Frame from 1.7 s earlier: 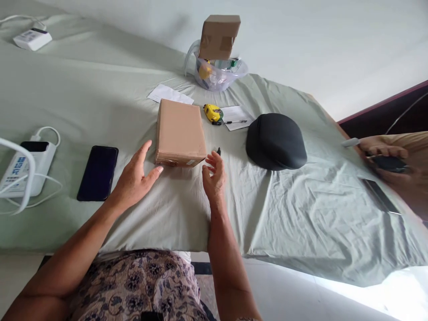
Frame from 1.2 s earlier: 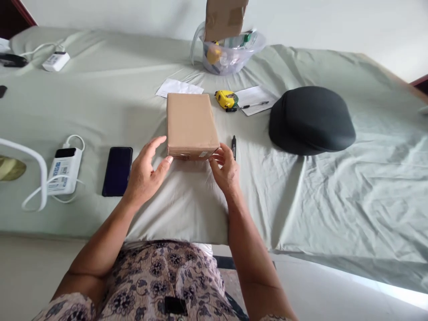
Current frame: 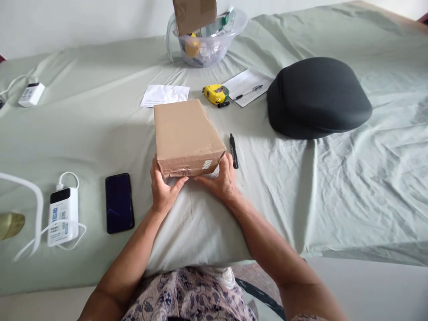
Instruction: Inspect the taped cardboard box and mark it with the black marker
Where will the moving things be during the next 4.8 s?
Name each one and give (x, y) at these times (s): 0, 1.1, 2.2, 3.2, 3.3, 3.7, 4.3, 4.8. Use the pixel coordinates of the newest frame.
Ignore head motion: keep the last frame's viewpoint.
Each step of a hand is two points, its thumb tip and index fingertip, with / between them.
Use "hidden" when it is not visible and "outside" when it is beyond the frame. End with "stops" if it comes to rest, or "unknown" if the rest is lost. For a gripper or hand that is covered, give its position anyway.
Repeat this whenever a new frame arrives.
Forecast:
taped cardboard box with black scribbles: (188, 138) (195, 141) (186, 150) (184, 152) (183, 152) (181, 150) (187, 151) (181, 150)
left hand: (186, 177)/(154, 156) (185, 175)/(157, 154) (185, 186)/(149, 155) (148, 173)/(154, 158) (145, 172)/(153, 159) (134, 166)/(150, 156) (188, 181)/(147, 158) (174, 174)/(143, 157)
right hand: (192, 179)/(214, 148) (210, 180)/(220, 152) (187, 195)/(187, 181) (235, 156)/(226, 153) (234, 156)/(224, 153) (231, 157)/(221, 150) (195, 176)/(226, 149) (210, 166)/(222, 156)

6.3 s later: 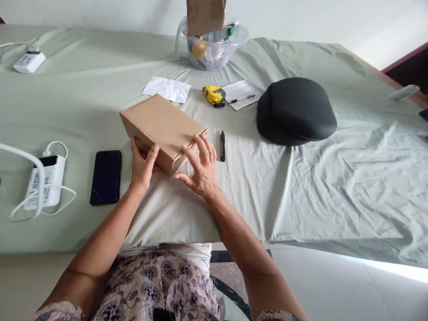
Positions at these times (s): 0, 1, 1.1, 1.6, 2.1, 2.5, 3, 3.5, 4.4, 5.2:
taped cardboard box with black scribbles: (163, 132) (176, 133) (175, 133) (173, 132) (174, 130) (174, 128) (173, 129) (176, 131) (176, 126) (186, 128)
left hand: (156, 144)/(135, 134) (167, 155)/(151, 130) (163, 153)/(153, 131) (149, 147)/(155, 137) (143, 144)/(160, 139) (140, 145)/(159, 140) (143, 143)/(155, 138) (146, 153)/(146, 128) (171, 159)/(146, 129) (155, 163)/(151, 140)
right hand: (171, 175)/(181, 145) (203, 160)/(213, 139) (212, 153)/(210, 142) (215, 149)/(206, 142) (194, 160)/(197, 138) (171, 176)/(180, 149) (210, 152)/(209, 139) (205, 154)/(199, 146) (184, 166)/(199, 139) unknown

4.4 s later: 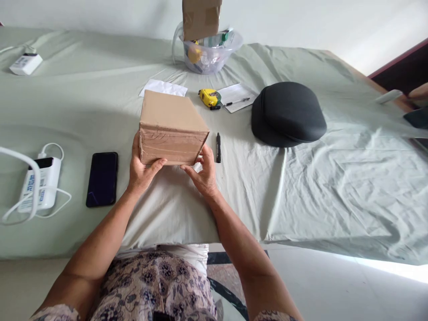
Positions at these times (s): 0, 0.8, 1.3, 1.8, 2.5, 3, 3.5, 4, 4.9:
taped cardboard box with black scribbles: (172, 128) (183, 130) (177, 120) (174, 121) (172, 121) (170, 132) (170, 130) (172, 128) (178, 130)
left hand: (167, 161)/(143, 131) (151, 165)/(147, 141) (153, 150)/(145, 136) (153, 159)/(146, 144) (145, 152)/(143, 142) (152, 152)/(145, 137) (158, 154)/(141, 133) (163, 158)/(145, 141) (169, 163)/(152, 145)

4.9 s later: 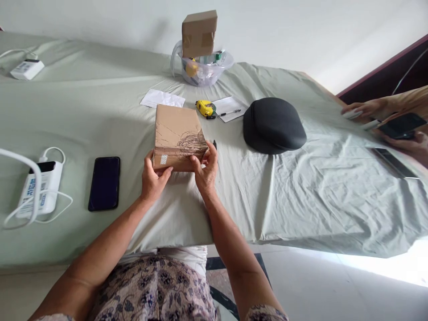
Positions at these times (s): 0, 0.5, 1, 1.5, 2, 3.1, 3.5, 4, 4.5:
taped cardboard box with black scribbles: (179, 137) (178, 136) (169, 135) stops
black marker: (215, 145) (215, 145) (214, 151) (221, 149) (198, 174) (216, 154) (211, 154) stops
smartphone with dark blue screen: (104, 184) (104, 184) (104, 184) (104, 184) (104, 184) (104, 184) (105, 184) (106, 182) (114, 186)
left hand: (171, 167)/(155, 151) (168, 166)/(154, 153) (163, 161)/(148, 150) (165, 161)/(148, 149) (165, 161)/(149, 147) (147, 164)/(137, 144) (116, 164)/(99, 150) (93, 180)/(95, 182) (104, 183)/(103, 179)
right hand: (192, 156)/(204, 141) (188, 155)/(197, 147) (210, 160)/(210, 153) (203, 160)/(215, 151) (187, 177)/(187, 174) (207, 155)/(208, 150) (201, 159)/(204, 153) (203, 159)/(206, 151) (216, 154)/(216, 150)

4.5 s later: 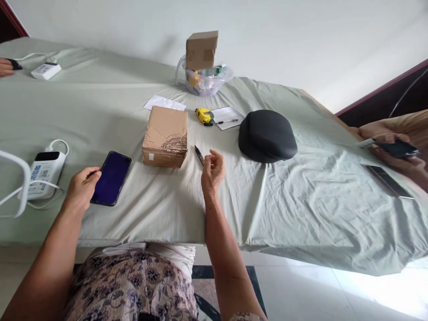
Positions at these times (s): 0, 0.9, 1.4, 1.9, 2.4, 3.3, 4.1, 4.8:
smartphone with dark blue screen: (111, 178) (167, 170) (132, 166) (102, 172) stops
left hand: (102, 174)/(101, 171) (158, 171)/(154, 167) (123, 167)/(116, 164) (94, 165)/(91, 163) (136, 158)/(122, 140) (166, 161)/(147, 151) (156, 154)/(146, 147) (138, 151)/(140, 147)
right hand: (208, 156)/(208, 153) (167, 207)/(173, 204) (166, 201)/(159, 190) (167, 194)/(162, 185) (193, 158)/(192, 161) (172, 168)/(185, 152) (184, 165)/(187, 156) (163, 172)/(159, 156)

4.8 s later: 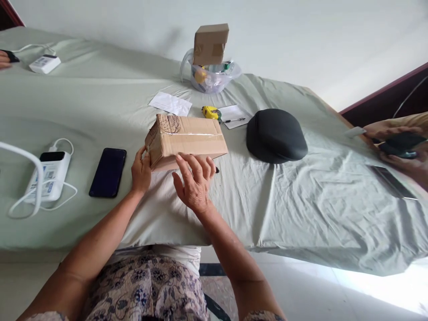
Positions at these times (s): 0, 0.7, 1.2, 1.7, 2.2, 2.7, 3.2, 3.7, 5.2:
taped cardboard box with black scribbles: (185, 141) (184, 138) (174, 141) (171, 140) (173, 136) (174, 136) (168, 134) (164, 138) (170, 134)
left hand: (147, 152)/(148, 147) (161, 157)/(155, 137) (150, 155)/(146, 137) (147, 153)/(141, 141) (155, 155)/(140, 139) (160, 160)/(144, 143) (157, 160)/(131, 136) (150, 160)/(129, 137) (157, 156)/(135, 139)
right hand: (175, 174)/(171, 157) (172, 163)/(165, 150) (205, 151)/(207, 137) (200, 152)/(198, 143) (192, 160)/(193, 152) (179, 160)/(206, 142) (187, 158)/(193, 146) unknown

